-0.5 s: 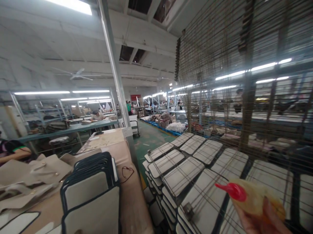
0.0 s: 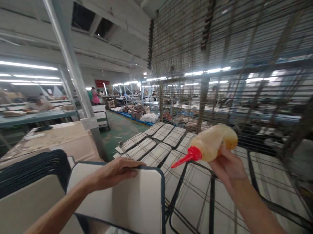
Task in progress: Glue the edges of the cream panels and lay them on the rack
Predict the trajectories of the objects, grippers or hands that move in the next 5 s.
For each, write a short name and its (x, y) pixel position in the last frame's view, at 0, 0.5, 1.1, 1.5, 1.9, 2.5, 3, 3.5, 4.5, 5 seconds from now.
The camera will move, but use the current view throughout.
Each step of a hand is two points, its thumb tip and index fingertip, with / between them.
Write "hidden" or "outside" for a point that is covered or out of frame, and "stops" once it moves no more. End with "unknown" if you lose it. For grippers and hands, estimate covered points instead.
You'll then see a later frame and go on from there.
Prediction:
glue bottle with red nozzle: (211, 144) (209, 152) (202, 147) (200, 149) (200, 150) (197, 149) (208, 155) (208, 160) (209, 167) (215, 167)
cream panel with dark trim: (120, 198) (130, 185) (127, 191) (129, 196) (130, 199) (124, 200) (112, 199) (107, 199) (104, 193) (119, 186)
left hand: (138, 173)/(147, 167) (154, 180)/(165, 184) (150, 186)/(162, 185) (153, 189)/(166, 189) (153, 193)/(168, 190) (149, 188)/(163, 188) (142, 173)/(145, 176) (138, 164)/(144, 168) (135, 157)/(141, 162) (138, 151)/(140, 152)
right hand: (219, 142)/(217, 135) (216, 154)/(212, 140) (209, 147)/(204, 131) (208, 149)/(198, 134) (207, 149)/(197, 135) (202, 149)/(198, 135) (211, 155)/(210, 140) (211, 161)/(215, 150) (214, 170)/(213, 152) (215, 166)/(224, 160)

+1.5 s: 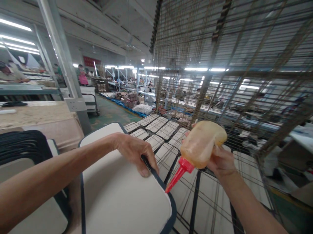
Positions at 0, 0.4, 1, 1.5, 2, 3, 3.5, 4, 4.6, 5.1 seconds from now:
glue bottle with red nozzle: (202, 145) (202, 146) (197, 145) (208, 151) (209, 156) (208, 163) (213, 163) (205, 158) (198, 159) (194, 160)
cream panel with dark trim: (122, 189) (124, 192) (117, 192) (103, 192) (96, 191) (93, 183) (109, 176) (122, 173) (126, 174) (125, 177)
left hand: (150, 182)/(162, 182) (151, 186)/(164, 183) (145, 180)/(159, 180) (139, 165)/(142, 167) (134, 155)/(139, 159) (130, 147)/(135, 152) (133, 141)/(134, 142) (135, 140)/(135, 141) (136, 137)/(133, 139) (137, 135)/(134, 136)
right hand: (212, 145)/(201, 130) (212, 146)/(200, 130) (205, 145)/(199, 130) (213, 152)/(211, 137) (212, 158)/(217, 147) (214, 167)/(212, 149) (214, 163)/(223, 158) (204, 159)/(216, 153) (199, 160)/(207, 153) (197, 161)/(202, 152)

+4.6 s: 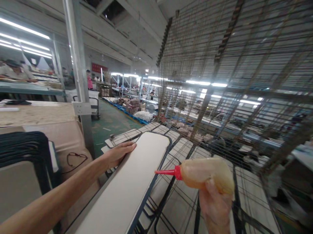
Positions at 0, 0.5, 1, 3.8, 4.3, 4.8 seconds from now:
glue bottle with red nozzle: (204, 174) (201, 175) (199, 181) (189, 196) (194, 183) (175, 174)
cream panel with dark trim: (128, 185) (126, 189) hidden hidden hidden (156, 159)
right hand: (206, 176)/(213, 169) (204, 177)/(209, 167) (203, 184)/(214, 168) (186, 201)/(203, 194) (203, 182)/(194, 175) (186, 174)/(180, 169)

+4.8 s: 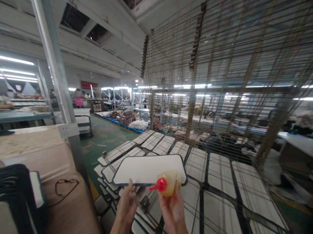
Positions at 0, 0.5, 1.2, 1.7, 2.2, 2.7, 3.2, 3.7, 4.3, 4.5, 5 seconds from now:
glue bottle with red nozzle: (168, 183) (165, 188) (215, 166) (210, 162) (212, 167) (219, 173) (213, 177) (205, 177) (198, 181) (197, 183) (191, 192)
cream panel with dark trim: (149, 170) (139, 177) (124, 182) (120, 187) (118, 188) (117, 188) (129, 187) (134, 187) (136, 188) (137, 187) (139, 179)
left hand: (135, 181)/(136, 184) (137, 163)/(138, 152) (132, 164)/(138, 159) (133, 165)/(141, 164) unknown
right hand: (177, 181)/(173, 177) (175, 183)/(170, 177) (221, 164)/(219, 158) (215, 163)/(215, 150) (217, 169)/(212, 151) (221, 174)/(227, 161) (213, 175)/(222, 170) (206, 176)/(213, 171) (199, 181)/(205, 172) (197, 183)/(202, 175) (192, 193)/(198, 183)

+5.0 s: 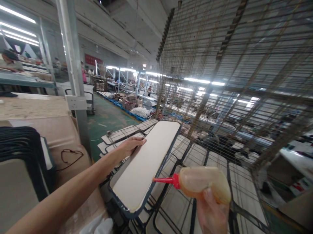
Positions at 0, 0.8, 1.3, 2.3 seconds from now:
glue bottle with red nozzle: (202, 183) (197, 151) (178, 175) (188, 170)
cream panel with dark trim: (148, 162) (144, 166) (145, 161) (159, 168)
left hand: (150, 142)/(148, 143) (149, 144)/(146, 145) (146, 146)/(148, 141) (160, 154)/(163, 147)
right hand: (205, 185)/(210, 176) (200, 152)/(208, 146) (181, 177)/(191, 166) (193, 172)/(201, 161)

